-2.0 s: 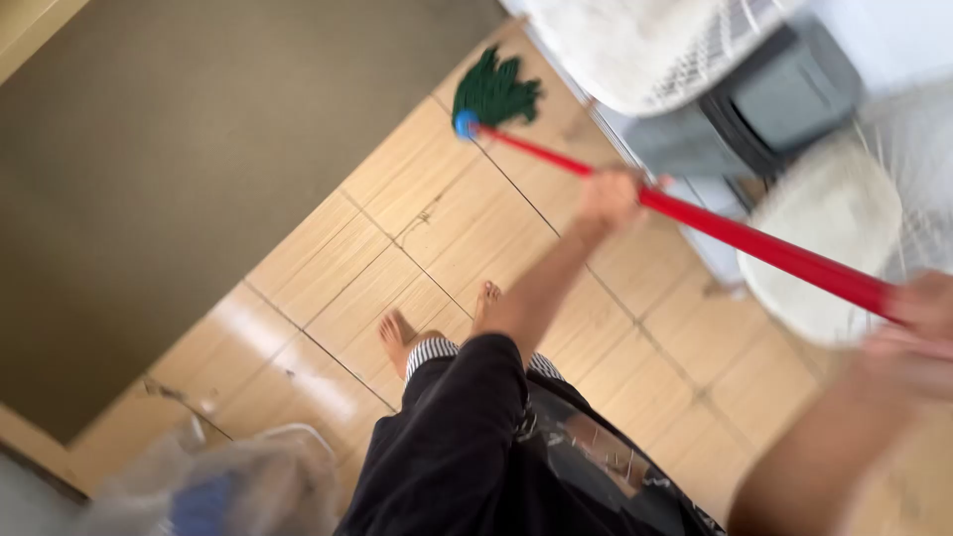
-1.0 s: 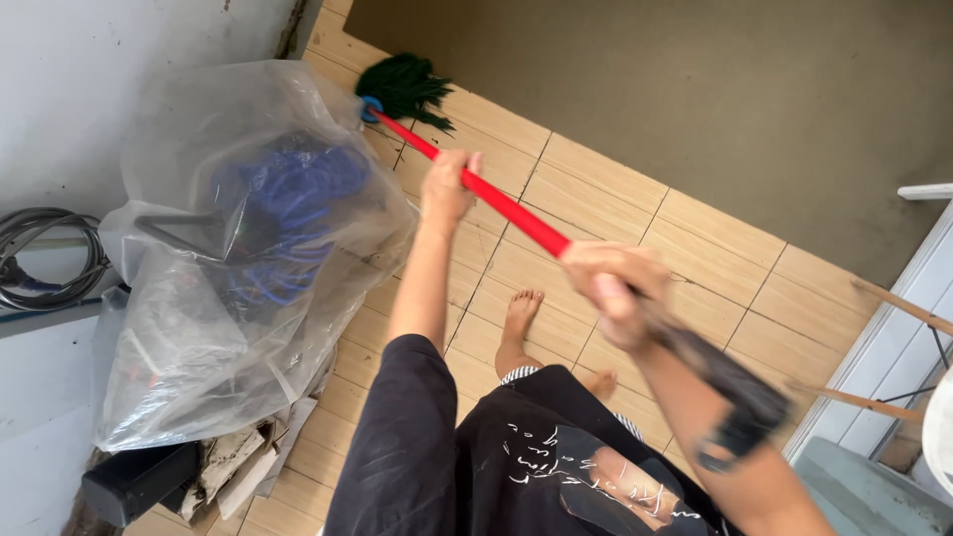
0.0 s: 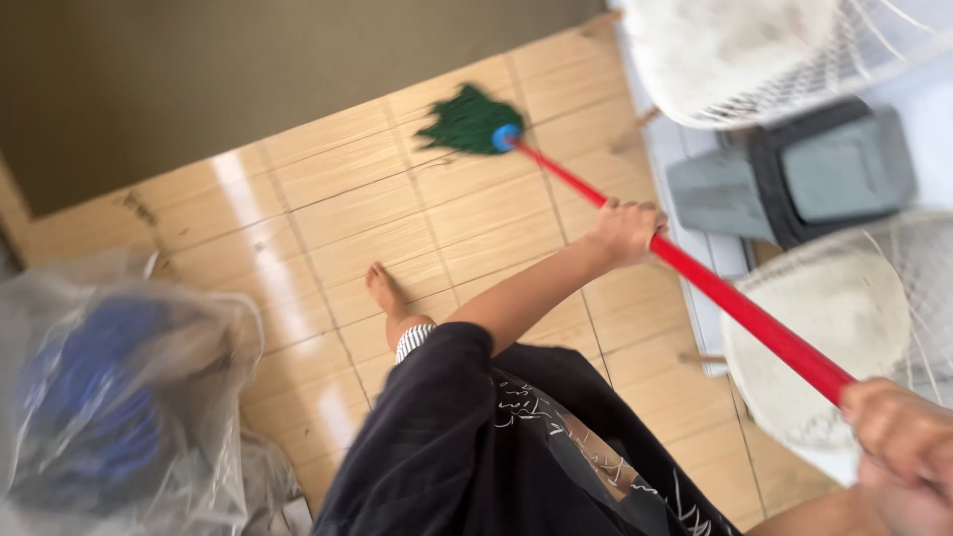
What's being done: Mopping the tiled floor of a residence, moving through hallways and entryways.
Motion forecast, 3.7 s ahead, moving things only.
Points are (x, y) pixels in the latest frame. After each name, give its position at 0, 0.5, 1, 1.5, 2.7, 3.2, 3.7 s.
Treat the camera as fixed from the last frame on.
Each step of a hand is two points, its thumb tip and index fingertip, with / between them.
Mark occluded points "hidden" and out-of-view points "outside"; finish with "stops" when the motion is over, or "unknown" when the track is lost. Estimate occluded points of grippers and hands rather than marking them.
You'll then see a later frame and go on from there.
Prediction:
red-handled mop with green strings: (655, 246) (707, 232) (357, 269) (168, 343) (760, 316) (528, 308) (249, 405)
left hand: (652, 247)/(656, 234) (715, 222)/(709, 217) (389, 245)/(381, 245) (201, 296)/(201, 302) (765, 299)/(761, 297) (533, 293)/(524, 285) (270, 340)/(271, 349)
right hand: (947, 447)/(951, 476) (924, 422)/(891, 430) (548, 329)/(577, 323) (199, 419)/(216, 404) outside (820, 432)/(826, 430) (296, 512)/(323, 498)

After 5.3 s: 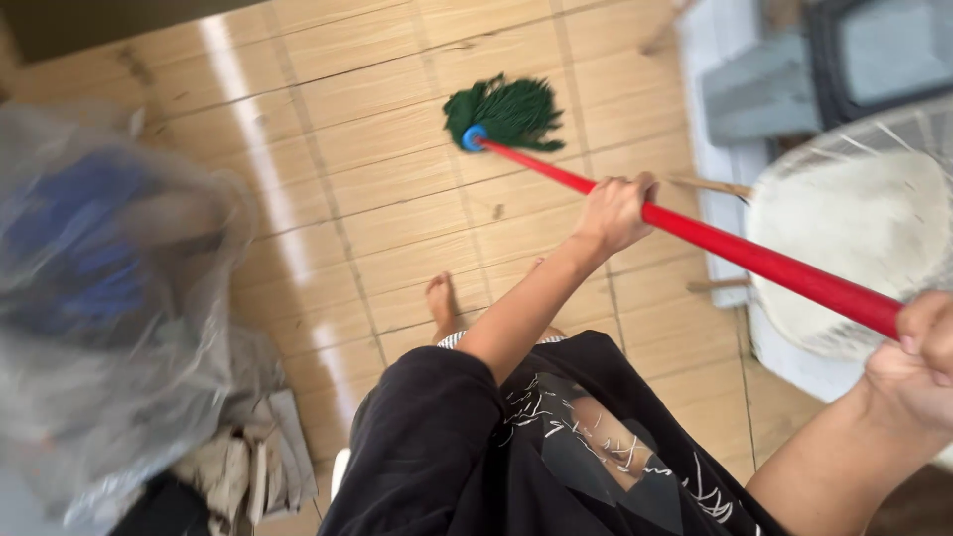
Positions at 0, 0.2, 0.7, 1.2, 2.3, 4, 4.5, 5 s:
red-handled mop with green strings: (649, 213) (500, 229) (304, 284) (672, 278) (497, 317) (818, 342) (477, 384) (365, 415)
left hand: (650, 202)/(647, 192) (517, 214)/(509, 201) (319, 242)/(320, 253) (668, 254)/(668, 251) (515, 291)/(508, 284) (819, 327)/(810, 324) (489, 345)/(476, 338) (365, 358)/(365, 360)

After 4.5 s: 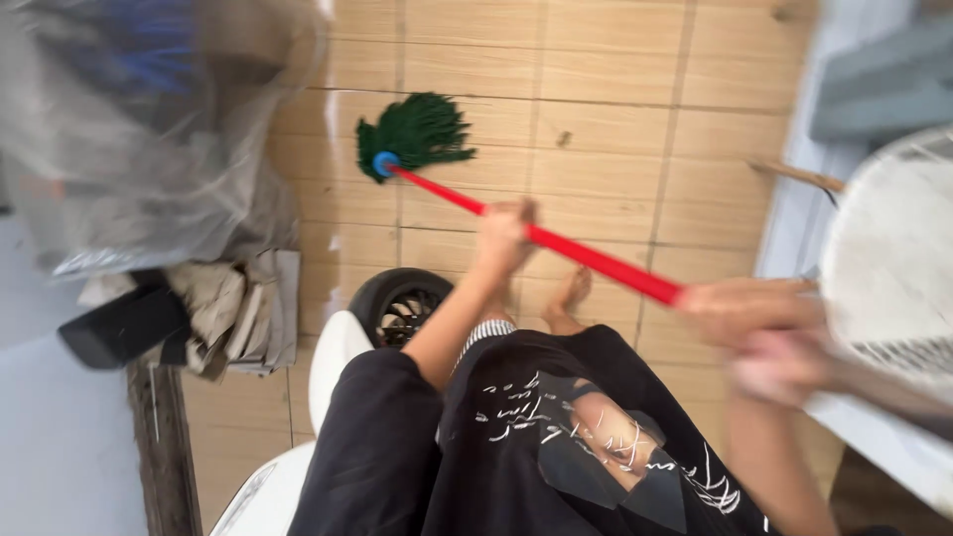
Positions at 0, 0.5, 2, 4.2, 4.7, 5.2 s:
red-handled mop with green strings: (536, 234) (408, 231) (683, 345) (694, 379) (424, 389) (667, 439)
left hand: (541, 230)/(533, 214) (409, 203)/(409, 205) (671, 325)/(671, 308) (691, 383)/(694, 364) (418, 327)/(415, 335) (645, 380)/(641, 380)
right hand: (767, 356)/(746, 356) (515, 319)/(526, 315) outside unknown

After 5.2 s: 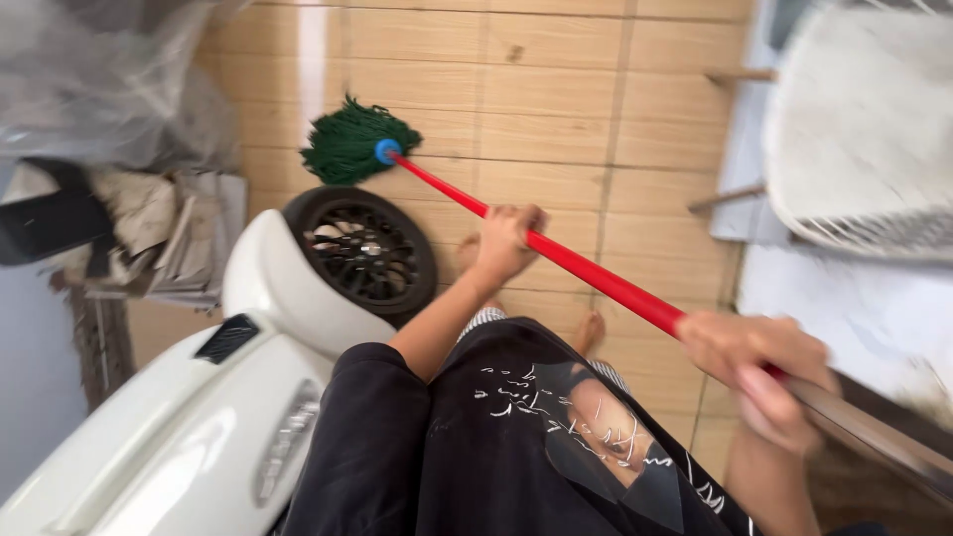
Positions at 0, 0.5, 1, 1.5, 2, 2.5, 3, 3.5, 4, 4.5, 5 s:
red-handled mop with green strings: (536, 241) (875, 423) (701, 413) (609, 442) outside outside outside outside outside outside outside
left hand: (543, 226)/(539, 224) (873, 407)/(867, 401) (692, 391)/(698, 369) (595, 365)/(584, 374) (854, 526)/(863, 517) (833, 534)/(840, 522) (577, 489)/(571, 484) (658, 511)/(661, 501) outside outside (529, 526)/(525, 530)
right hand: (750, 387)/(761, 386) outside outside outside outside outside outside outside outside outside outside

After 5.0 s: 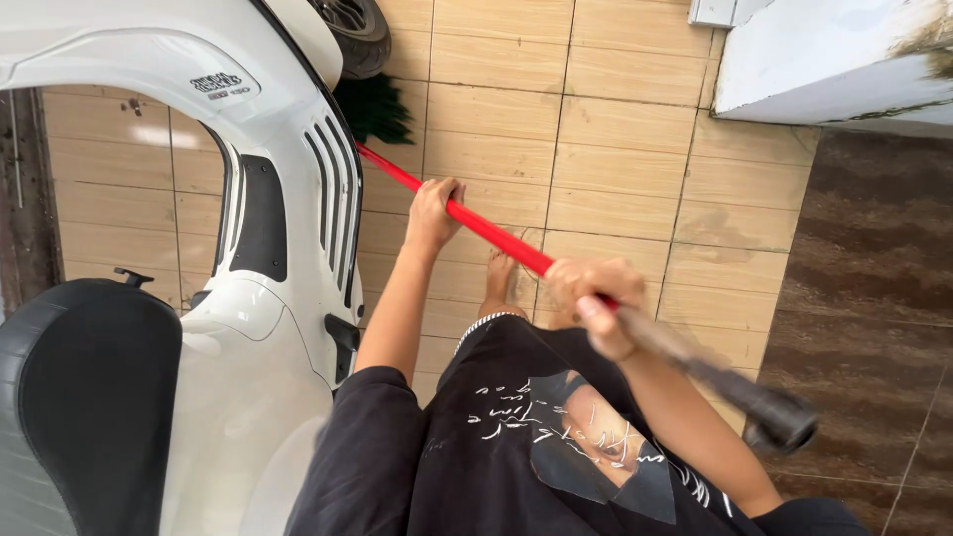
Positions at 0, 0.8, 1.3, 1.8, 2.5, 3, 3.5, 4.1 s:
red-handled mop with green strings: (462, 214) (902, 408) (908, 409) (648, 340) (654, 413) outside (859, 500) (505, 447)
left hand: (466, 188)/(462, 192) (898, 396)/(890, 388) (922, 406)/(914, 400) (650, 338)/(654, 321) (628, 369)/(626, 364) (925, 530)/(911, 527) (871, 499)/(870, 488) (500, 380)/(497, 383)
right hand: (591, 302)/(606, 310) outside unknown

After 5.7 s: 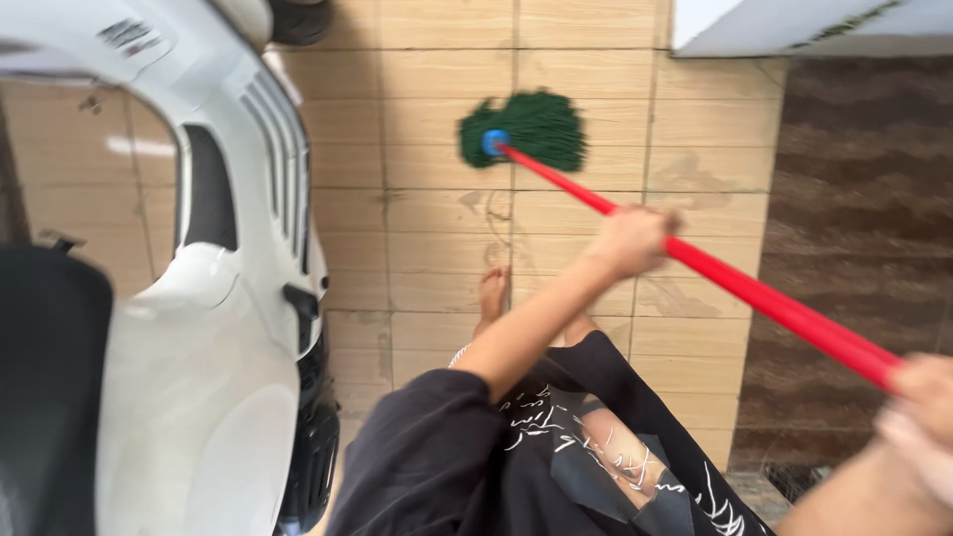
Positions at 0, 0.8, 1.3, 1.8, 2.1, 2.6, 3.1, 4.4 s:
red-handled mop with green strings: (672, 247) (456, 251) (799, 380) (907, 448) (776, 413) (452, 438) (615, 485) outside
left hand: (668, 249)/(675, 227) (468, 215)/(465, 223) (799, 369)/(800, 361) (897, 431)/(882, 423) (765, 396)/(768, 385) (460, 375)/(456, 372) (595, 412)/(592, 419) (616, 477)/(614, 470)

